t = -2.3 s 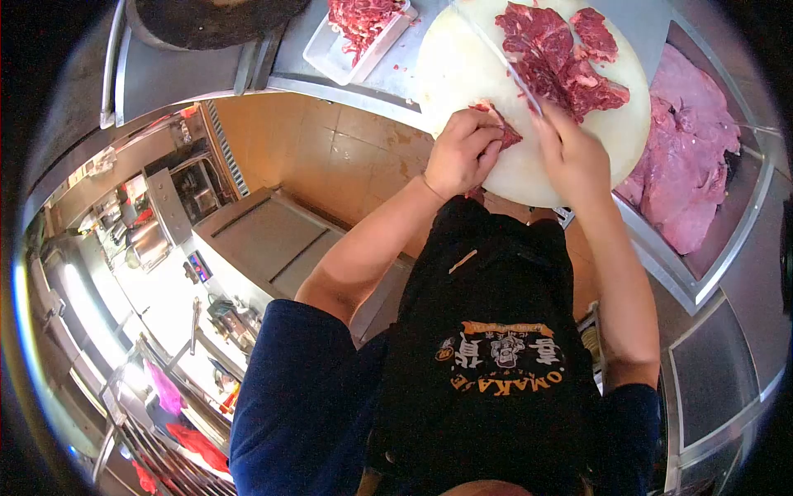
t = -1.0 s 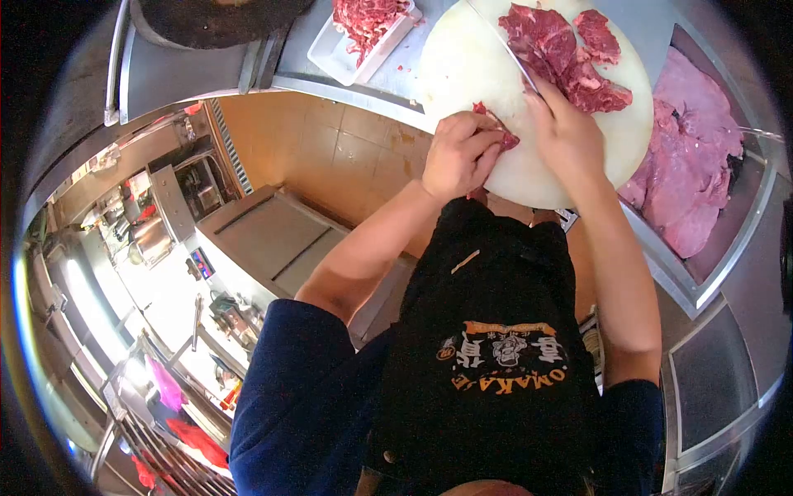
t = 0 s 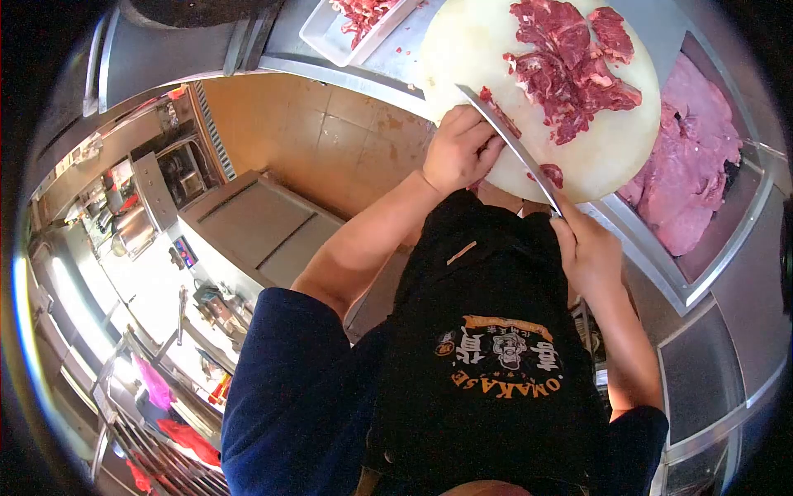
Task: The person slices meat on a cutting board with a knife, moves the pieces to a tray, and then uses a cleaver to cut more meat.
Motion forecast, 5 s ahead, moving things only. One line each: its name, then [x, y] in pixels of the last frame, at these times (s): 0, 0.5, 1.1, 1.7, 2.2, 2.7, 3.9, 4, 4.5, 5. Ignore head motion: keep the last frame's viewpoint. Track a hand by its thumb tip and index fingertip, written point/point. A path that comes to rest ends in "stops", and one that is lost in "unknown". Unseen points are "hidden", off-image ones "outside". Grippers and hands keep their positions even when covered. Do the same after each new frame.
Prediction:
long steel knife: [514, 145] [506, 141] [518, 106] [557, 84] [542, 104] [533, 147] [529, 76] [524, 137] [547, 72] [510, 43]
small chunk of red meat: [494, 119] [491, 124] [487, 135] [501, 123] [504, 120] [517, 113] [511, 115] [513, 116] [504, 111] [502, 113]
left hand: [499, 142]/[506, 131] [499, 143]/[505, 134] [486, 167]/[484, 127] [493, 161]/[481, 113] [487, 154]/[492, 117] [510, 139]/[524, 128] [511, 140]/[523, 129] [512, 140]/[524, 129] [512, 142]/[518, 131] [509, 146]/[516, 137]
right hand: [552, 218]/[554, 190] [554, 212]/[555, 185] [561, 181]/[558, 161] [592, 158]/[590, 142] [572, 188]/[573, 164] [555, 236]/[565, 205] [552, 138]/[553, 112] [562, 211]/[563, 181] [565, 145]/[565, 121] [528, 90]/[528, 71]

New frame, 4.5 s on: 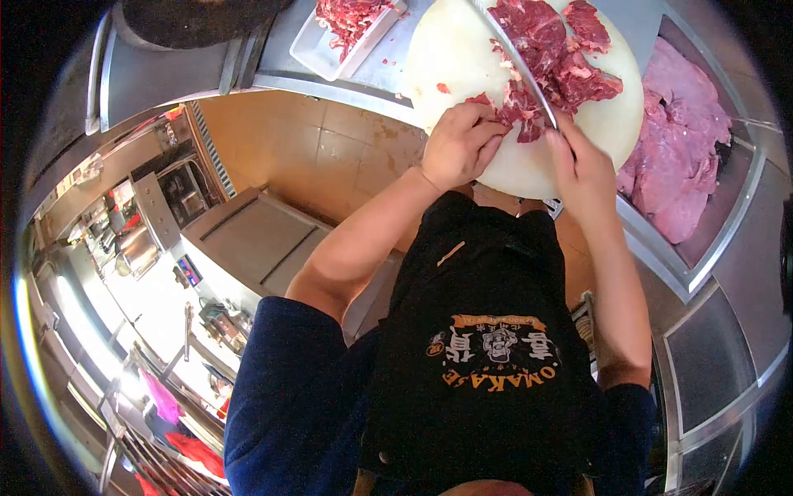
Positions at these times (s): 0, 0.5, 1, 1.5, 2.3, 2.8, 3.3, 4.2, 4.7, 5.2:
long steel knife: [523, 69] [486, 46] [494, 124] [505, 141] [493, 74] [517, 117] [495, 57] [481, 128] [490, 143] [504, 127]
small chunk of red meat: [487, 112] [484, 114] [488, 117] [488, 118] [484, 121] [487, 120] [484, 123] [480, 125] [478, 125] [452, 122]
left hand: [497, 141]/[501, 129] [494, 145]/[500, 135] [492, 143]/[498, 132] [491, 144]/[497, 133] [490, 145]/[492, 134] [488, 145]/[490, 135] [487, 147]/[491, 137] [488, 148]/[489, 138] [483, 151]/[486, 139] [459, 144]/[447, 112]
right hand: [546, 138]/[545, 115] [506, 88]/[507, 71] [535, 188]/[536, 159] [547, 211]/[547, 181] [521, 120]/[522, 105] [549, 180]/[550, 155] [526, 117]/[526, 100] [531, 188]/[528, 162] [536, 205]/[531, 176] [550, 181]/[549, 159]

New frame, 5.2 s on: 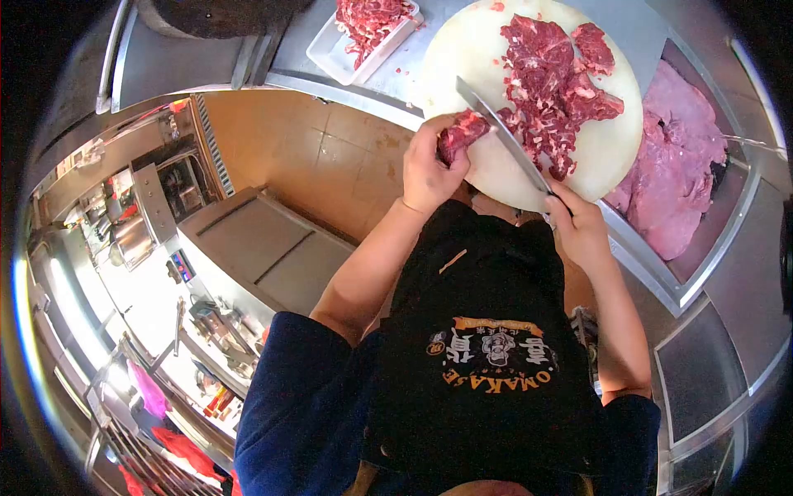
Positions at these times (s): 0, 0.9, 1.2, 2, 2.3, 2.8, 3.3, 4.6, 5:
long steel knife: [511, 141] [515, 161] [473, 82] [519, 86] [514, 160] [506, 153] [508, 73] [545, 131] [542, 171]
small chunk of red meat: [462, 134] [502, 128] [491, 124] [497, 135] [495, 129] [492, 128] [492, 134] stops
left hand: [467, 155]/[458, 124] [496, 155]/[503, 144] [499, 153]/[503, 141] [497, 154]/[502, 141] [496, 158]/[502, 146] [495, 159]/[503, 145] [494, 159]/[500, 148] [493, 156]/[493, 144] [493, 155]/[491, 144]
right hand: [551, 195]/[551, 174] [542, 240]/[548, 212] [509, 139]/[510, 115] [531, 129]/[530, 106] [549, 232]/[550, 208] [544, 219]/[545, 190] [530, 120]/[528, 110] [569, 196]/[570, 170] [579, 243]/[578, 221]

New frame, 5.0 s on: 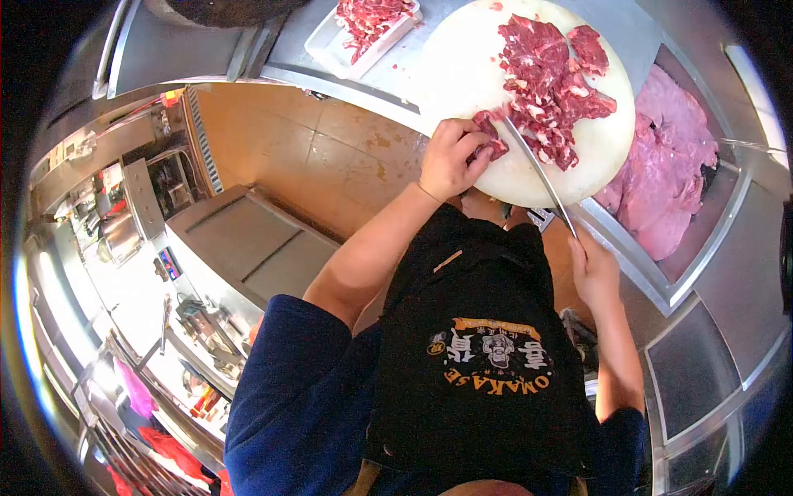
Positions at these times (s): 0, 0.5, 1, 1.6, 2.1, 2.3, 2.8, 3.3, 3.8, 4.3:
long steel knife: [535, 167] [506, 164] [503, 153] [493, 137] [518, 122] [514, 131] [511, 165] [499, 151] [469, 98] [499, 154]
white plastic tray of meat scraps: [361, 31] [361, 31] [361, 31] [361, 31] [353, 26] [334, 25] [323, 35] stops
left hand: [487, 151]/[486, 139] [486, 157]/[492, 142] [487, 154]/[493, 142] [490, 157]/[492, 147] [347, 61]/[343, 56] [328, 58]/[325, 52] [488, 161]/[495, 146] stops
right hand: [572, 238]/[571, 217] [538, 237]/[542, 209] [531, 217]/[533, 189] [532, 198]/[530, 170] [553, 196]/[551, 172] [547, 203]/[546, 179] [551, 237]/[549, 212] [537, 212]/[535, 189] [500, 133]/[496, 125] [538, 221]/[538, 195]

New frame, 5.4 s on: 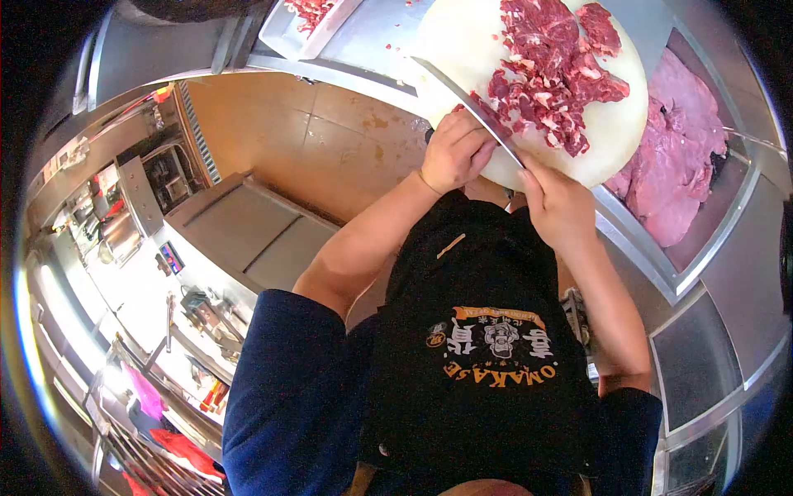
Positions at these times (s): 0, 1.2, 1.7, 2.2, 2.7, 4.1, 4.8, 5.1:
long steel knife: [476, 112] [503, 143] [498, 142] [504, 145] [495, 141] [474, 118] [492, 143] [470, 51]
small chunk of red meat: [483, 117] [477, 118] [478, 117] [483, 120] [478, 117] [478, 123] [477, 123] [481, 133]
left hand: [491, 147]/[496, 135] [491, 144]/[496, 134] [488, 150]/[493, 138] [490, 146]/[496, 135] [485, 150]/[491, 138] [483, 150]/[491, 141] [480, 148]/[488, 139] [476, 152]/[483, 140]
right hand: [524, 184]/[523, 158] [547, 214]/[546, 189] [541, 196]/[539, 172] [543, 195]/[537, 173] [545, 199]/[542, 174] [519, 175]/[515, 155] [538, 211]/[538, 188] [499, 90]/[498, 78]

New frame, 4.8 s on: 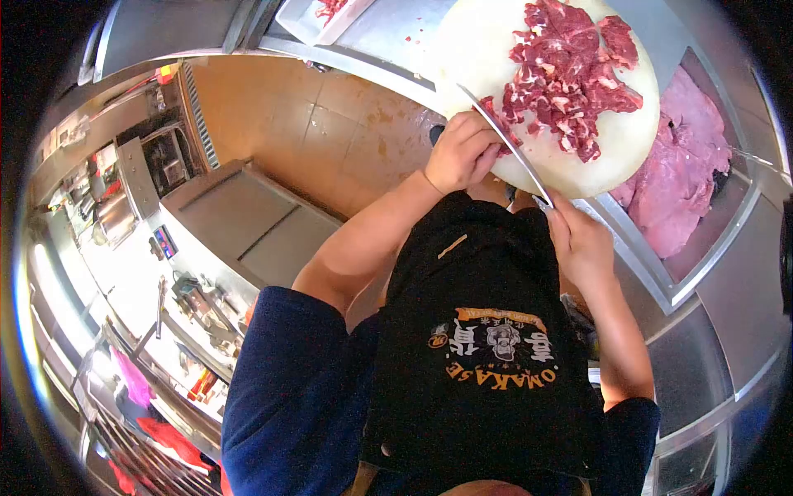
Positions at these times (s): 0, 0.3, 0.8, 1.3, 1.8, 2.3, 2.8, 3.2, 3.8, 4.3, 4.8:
long steel knife: [508, 143] [495, 50] [498, 136] [516, 138] [475, 120] [505, 150] [476, 73] [510, 157] [508, 141] [454, 73] [498, 142]
right hand: [549, 214]/[551, 190] [522, 91]/[519, 80] [539, 203]/[539, 178] [545, 188]/[545, 163] [520, 174]/[517, 150] [549, 224]/[549, 195] [506, 112]/[504, 97] [555, 231]/[555, 207] [537, 182]/[533, 156] [496, 119]/[492, 99] [544, 211]/[541, 188]

